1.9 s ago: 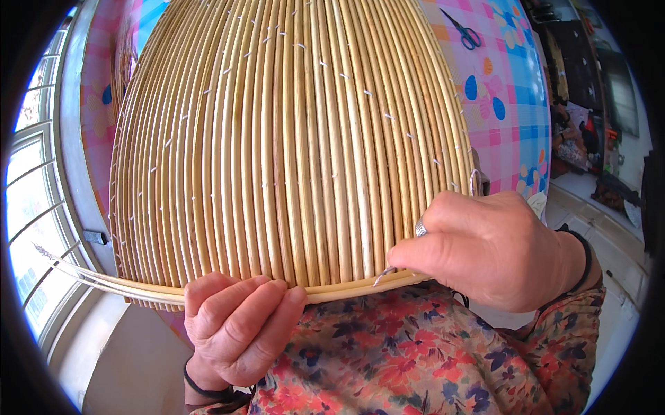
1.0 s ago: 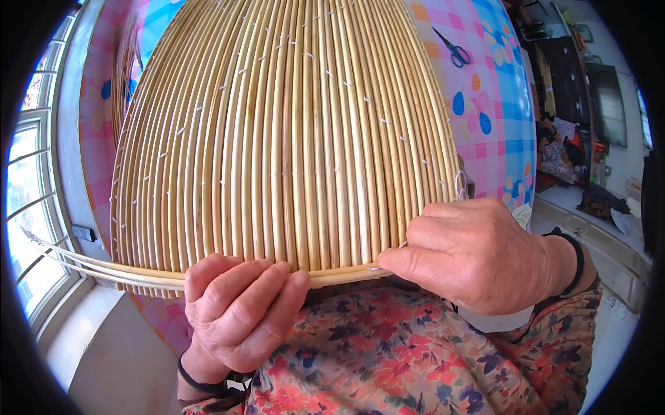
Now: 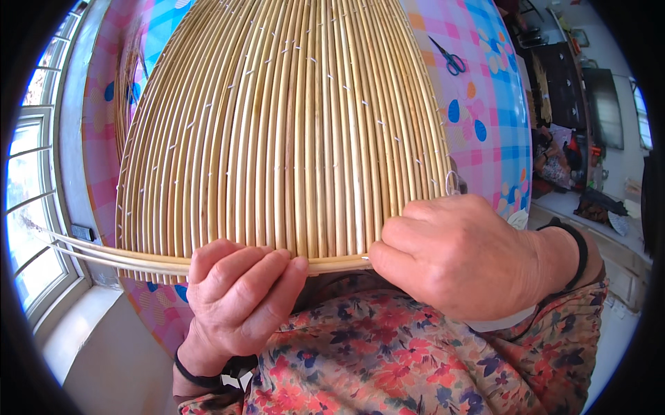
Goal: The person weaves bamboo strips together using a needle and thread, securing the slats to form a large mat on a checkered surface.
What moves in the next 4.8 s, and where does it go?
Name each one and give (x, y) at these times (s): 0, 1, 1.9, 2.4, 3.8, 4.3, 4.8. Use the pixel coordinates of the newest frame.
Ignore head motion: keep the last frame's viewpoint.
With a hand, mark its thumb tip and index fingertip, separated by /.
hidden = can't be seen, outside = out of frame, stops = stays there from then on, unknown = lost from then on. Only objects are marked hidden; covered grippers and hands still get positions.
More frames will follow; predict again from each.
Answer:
bamboo slat mat: (289, 124) (257, 106) (263, 93) (275, 89) (260, 99) stops
bundle of long bamboo strips: (177, 266) (184, 215) (172, 217) (179, 220) (186, 211) stops
needle with white thread: (366, 257) (381, 207) (380, 195) (382, 205) (381, 210) (376, 218) hidden
left hand: (289, 283)/(301, 262) (293, 219)/(309, 194) (289, 218)/(296, 207) (290, 228)/(301, 212) (301, 226)/(307, 227) (305, 233)/(308, 231) (304, 234)/(314, 230)
right hand: (408, 277)/(405, 263) (415, 207)/(416, 201) (426, 188)/(425, 188) (421, 197)/(409, 194) (421, 208)/(411, 201) (418, 217)/(414, 211) (409, 222)/(409, 217)

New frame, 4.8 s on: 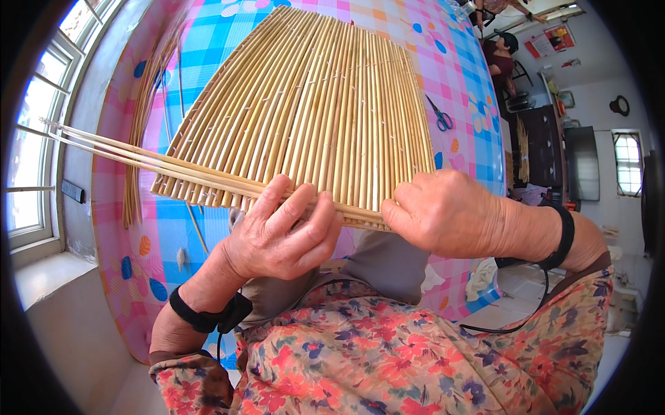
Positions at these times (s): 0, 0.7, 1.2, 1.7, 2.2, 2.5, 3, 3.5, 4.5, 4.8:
bamboo slat mat: (310, 106) (311, 104) (312, 101) (309, 102) (317, 98) (343, 94) (449, 48) (439, 31) (420, 65) (391, 106)
bundle of long bamboo strips: (220, 179) (225, 170) (227, 164) (231, 160) (233, 156) (246, 140) (322, 3) outside (297, 90) (302, 172)
needle with white thread: hidden hidden hidden hidden hidden (430, 166) hidden hidden (416, 245) (427, 211)
left hand: (319, 226)/(333, 217) (323, 217)/(332, 211) (328, 212)/(335, 205) (329, 206)/(341, 202) (326, 205)/(337, 195) (337, 184)/(361, 169) (412, 40)/(446, 26) (408, 10)/outside (405, 101)/(432, 71) (382, 173)/(403, 145)
right hand: (409, 220)/(410, 213) (400, 207)/(401, 204) (402, 206)/(403, 201) (382, 205)/(379, 189) (377, 196)/(357, 167) (394, 245)/(396, 240) (449, 97)/(428, 104) (452, 38)/(426, 49) (417, 254)/(418, 252) (411, 213)/(424, 186)

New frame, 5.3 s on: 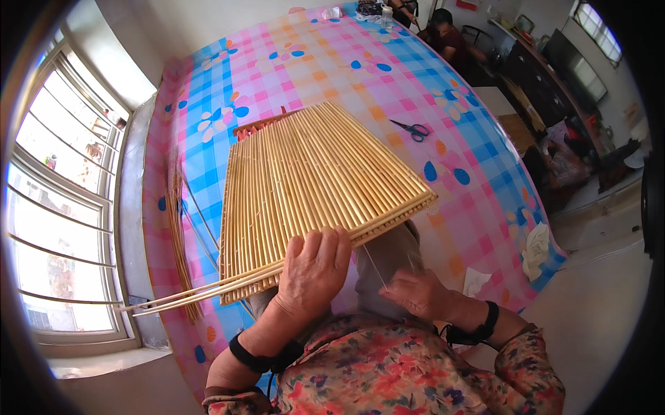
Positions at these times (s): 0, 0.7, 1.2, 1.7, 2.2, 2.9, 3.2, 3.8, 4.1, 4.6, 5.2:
bamboo slat mat: (306, 178) (316, 181) (306, 188) (306, 187) (310, 186) (310, 184) (304, 185) (295, 187) (293, 190) (287, 189) (278, 194)
bundle of long bamboo strips: (275, 269) (285, 266) (272, 267) (270, 269) (274, 266) (273, 266) (268, 265) (257, 268) (257, 272) (254, 274) (250, 282)
needle with white thread: (382, 284) (349, 310) (382, 272) (409, 247) (391, 245) (359, 236) (358, 237) (379, 241) (382, 242) stops
left hand: (339, 255)/(340, 227) (341, 250)/(351, 219) (340, 261)/(346, 226) (299, 263)/(301, 252) (298, 263)/(300, 251) (300, 261)/(302, 252) (304, 265)/(308, 250) (276, 272)/(274, 258) (255, 279)/(252, 270) (242, 283)/(238, 271) (234, 290)/(231, 281)
right hand: (386, 297)/(385, 295) (344, 322)/(357, 316) (379, 289)/(382, 283) (410, 258)/(416, 248) (394, 248)/(396, 240) (365, 241)/(362, 234) (362, 241)/(362, 234) (374, 237)/(370, 228) (375, 237)/(370, 226) (379, 235)/(374, 227) (383, 232)/(376, 224)

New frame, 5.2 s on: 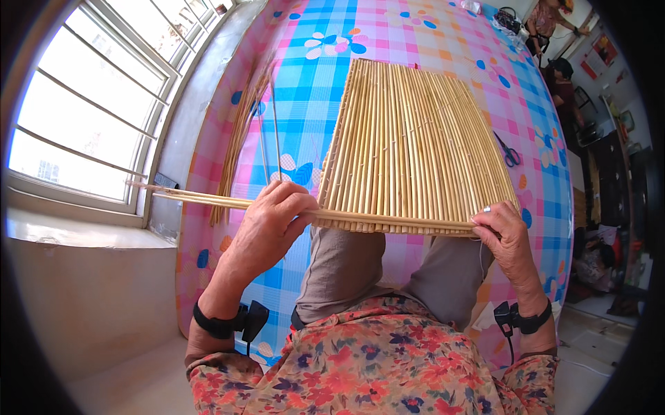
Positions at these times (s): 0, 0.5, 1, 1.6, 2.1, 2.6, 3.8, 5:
bamboo slat mat: (410, 143) (422, 145) (422, 147) (435, 147) (483, 125) (479, 57) (467, 29) (482, 32)
bundle of long bamboo strips: (332, 216) (333, 216) (354, 215) (367, 204) (394, 138) (368, 10) outside outside
needle with white thread: (479, 239) (479, 240) (463, 227) (487, 224) (483, 199) (525, 227) (618, 200) (506, 28)
left hand: (309, 216)/(312, 206) (308, 220)/(312, 208) (402, 247)/(427, 222) (413, 227)/(441, 202) (434, 154)/(475, 124) (435, 32)/(465, 9) outside (450, 7)/outside
right hand: (476, 231)/(477, 221) (474, 232)/(475, 221) (465, 231)/(467, 223) (498, 228)/(498, 224) (475, 232)/(479, 201) (529, 227)/(530, 216) (620, 221)/(618, 213) (510, 44)/(513, 31)

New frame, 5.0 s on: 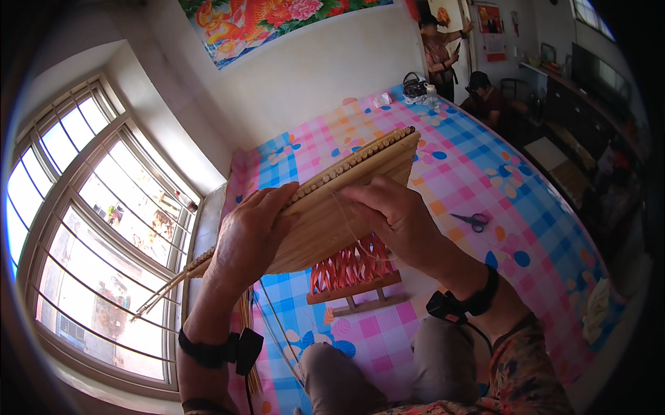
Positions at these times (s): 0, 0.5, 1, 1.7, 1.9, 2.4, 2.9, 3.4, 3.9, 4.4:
bamboo slat mat: (327, 213) (325, 213) (325, 213) (325, 215) (322, 217) (334, 236) (345, 258) (348, 262) (345, 263) (342, 269)
bundle of long bamboo strips: (255, 221) (253, 222) (253, 224) (254, 226) (251, 229) (274, 266) (291, 296) (294, 311) (296, 313) (301, 321)
needle with white thread: (338, 197) (335, 197) (334, 198) (335, 199) (333, 201) (363, 237) (390, 270) (399, 281) (393, 282) (391, 292)
left hand: (293, 218)/(292, 185) (288, 220)/(289, 185) (290, 221)/(290, 188) (290, 224)/(294, 191) (290, 226)/(293, 193) (315, 255)/(318, 220) (339, 293)/(336, 255) (342, 304)/(341, 266) (345, 306)/(337, 268) (344, 315)/(340, 279)
right hand: (348, 209)/(345, 193) (350, 215)/(341, 196) (348, 214)/(341, 195) (351, 215)/(342, 197) (352, 216)/(339, 197) (374, 245)/(362, 228) (410, 286)/(397, 270) (418, 300)/(405, 281) (411, 298)/(399, 282) (404, 298)/(391, 285)

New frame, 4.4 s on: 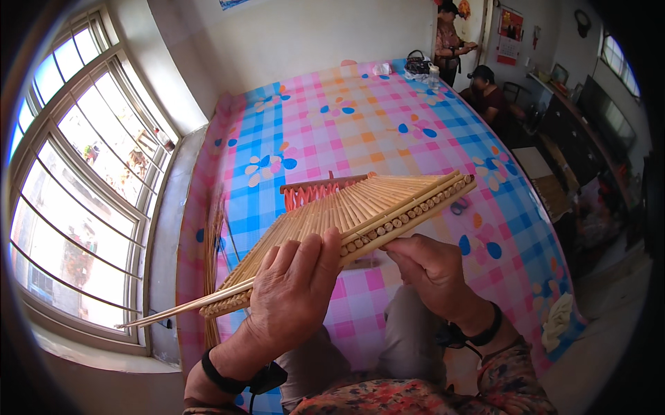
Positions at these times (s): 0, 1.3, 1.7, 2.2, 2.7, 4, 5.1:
bamboo slat mat: (332, 216) (312, 172) (305, 176) (305, 171) (306, 171) (310, 173) (303, 171)
bundle of long bamboo strips: (281, 270) (228, 199) (216, 188) (217, 174) (218, 175) (219, 178) (221, 172)
needle with white thread: (380, 249) (389, 209) (350, 184) (337, 162) (334, 158) (341, 162) (325, 149)
left hand: (327, 269)/(331, 227) (273, 194)/(274, 156) (268, 182)/(272, 147) (267, 169)/(269, 137) stops
right hand: (392, 258)/(382, 241) (400, 221)/(401, 215) (357, 195)/(353, 193) (350, 186)/(348, 169) (349, 185)/(346, 168) (351, 194)/(353, 168) (341, 178)/(331, 145)

